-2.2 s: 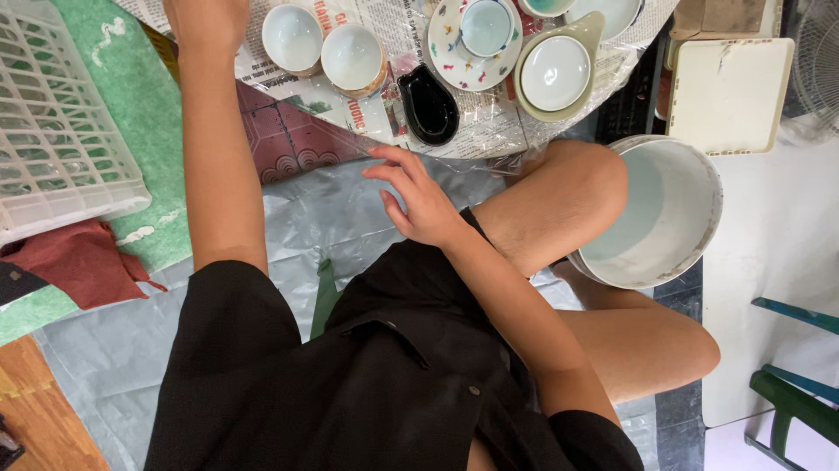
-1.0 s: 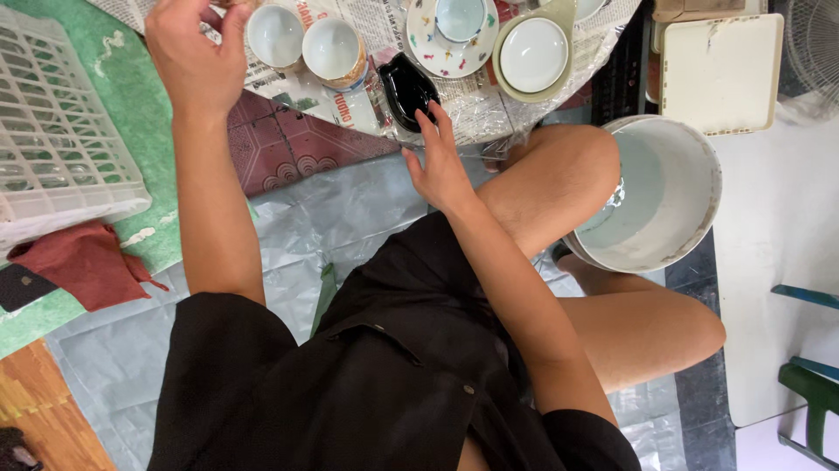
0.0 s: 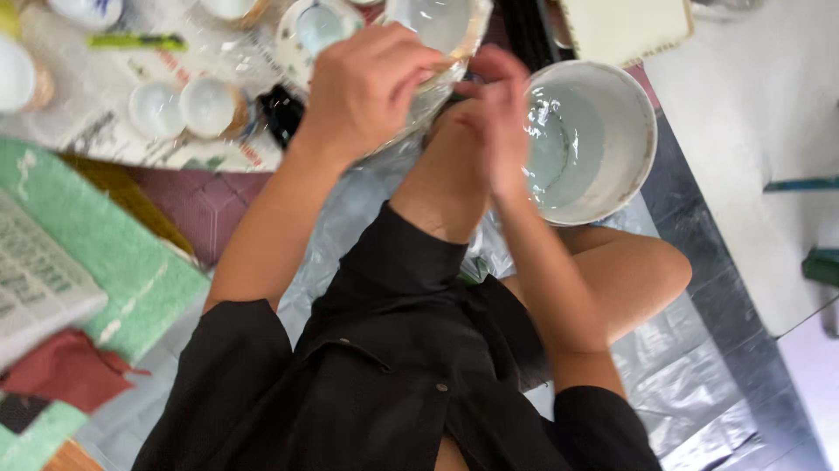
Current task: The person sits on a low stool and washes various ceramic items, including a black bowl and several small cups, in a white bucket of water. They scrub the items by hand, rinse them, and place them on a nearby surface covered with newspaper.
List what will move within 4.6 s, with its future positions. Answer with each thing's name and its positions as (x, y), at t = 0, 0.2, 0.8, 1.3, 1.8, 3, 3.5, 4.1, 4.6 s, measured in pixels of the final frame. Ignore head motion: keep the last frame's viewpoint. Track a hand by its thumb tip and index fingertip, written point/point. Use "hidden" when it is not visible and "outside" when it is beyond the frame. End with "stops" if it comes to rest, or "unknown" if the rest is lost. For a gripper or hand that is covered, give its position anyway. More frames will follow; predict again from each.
small white cup with tan patterned outside: (439, 26) (645, 55) (600, 146) (571, 160) (618, 140) (631, 139) (622, 129) stops
left hand: (429, 73)/(435, 61) (601, 89)/(615, 84) (616, 116)/(625, 108) (578, 128)/(605, 121) (595, 155)/(649, 122) (603, 146)/(633, 121) (594, 139)/(602, 113) (595, 143)/(612, 117) (594, 139)/(614, 112)
right hand: (496, 91)/(487, 53) (695, 74)/(681, 35) (613, 153)/(620, 120) (584, 165)/(583, 141) (626, 151)/(627, 123) (635, 171)/(626, 134) (627, 158)/(626, 124) (626, 159)/(620, 132) (641, 147)/(629, 130)

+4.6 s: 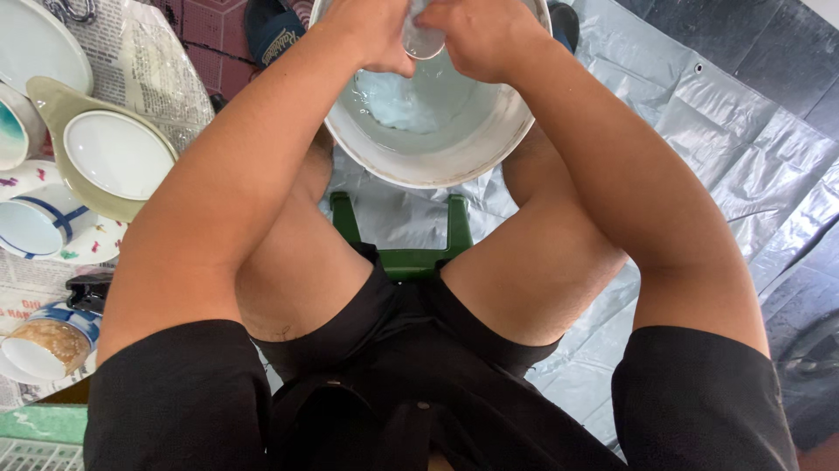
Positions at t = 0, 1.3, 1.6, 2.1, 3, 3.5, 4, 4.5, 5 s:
small white cup with tan patterned outside: (422, 30) (431, 58) (429, 59) (404, 7) (407, 21) (415, 20) (412, 22) (394, 76) (405, 50)
left hand: (407, 71)/(402, 17) (409, 94)/(428, 25) (421, 99)/(420, 16) (405, 64)/outside (406, 72)/outside (415, 69)/outside (412, 73)/outside (390, 105)/(371, 52) (387, 89)/(401, 17)
right hand: (456, 39)/(428, 31) (466, 54)/(454, 51) (445, 45)/(424, 47) (400, 96)/(396, 41) (398, 99)/(409, 58) (406, 82)/(417, 35) (414, 73)/(405, 27) (446, 67)/(434, 37) (454, 64)/(437, 57)

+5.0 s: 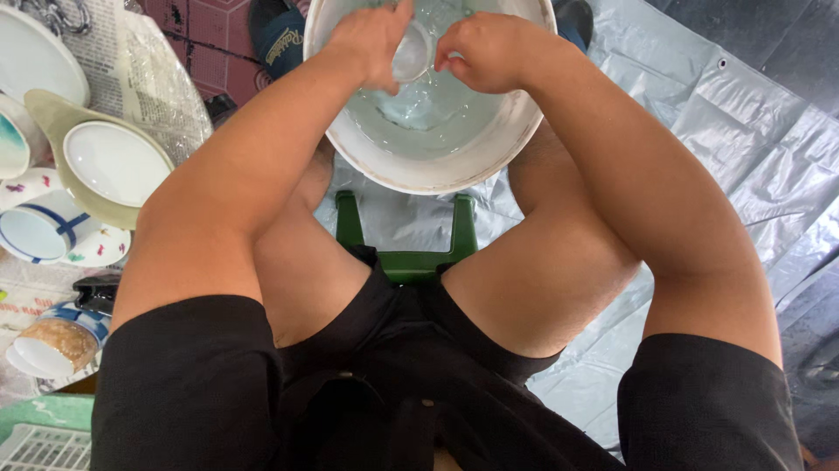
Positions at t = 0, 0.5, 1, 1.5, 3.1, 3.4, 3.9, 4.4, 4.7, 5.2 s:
small white cup with tan patterned outside: (408, 52) (428, 31) (427, 26) (408, 16) (415, 43) (411, 47) (420, 36) (429, 38) (429, 36) (433, 26)
left hand: (391, 92)/(403, 21) (418, 72)/(420, 11) (422, 64)/(419, 3) (411, 62)/(398, 15) (406, 73)/(400, 39) (395, 88)/(411, 17) (405, 83)/(411, 16) (415, 79)/outside (415, 83)/outside (424, 83)/outside
right hand: (455, 66)/(438, 59) (464, 73)/(425, 54) (459, 54)/(428, 32) (443, 50)/(418, 35) (452, 56)/(415, 33) (450, 79)/(420, 79) (456, 61)/(428, 52) (456, 67)/(414, 47) (460, 51)/(437, 53) (450, 54)/(427, 50)

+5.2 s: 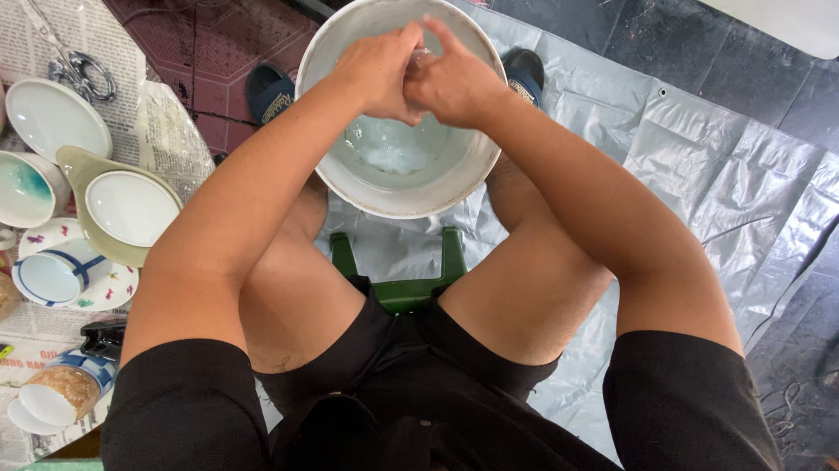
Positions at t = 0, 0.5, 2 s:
small white cup with tan patterned outside: (418, 73) (403, 113) (424, 75)
left hand: (414, 122)/(415, 48) (403, 136)/(382, 96) (418, 111)/(413, 48)
right hand: (436, 96)/(415, 94) (458, 97)/(429, 92) (448, 121)/(400, 90)

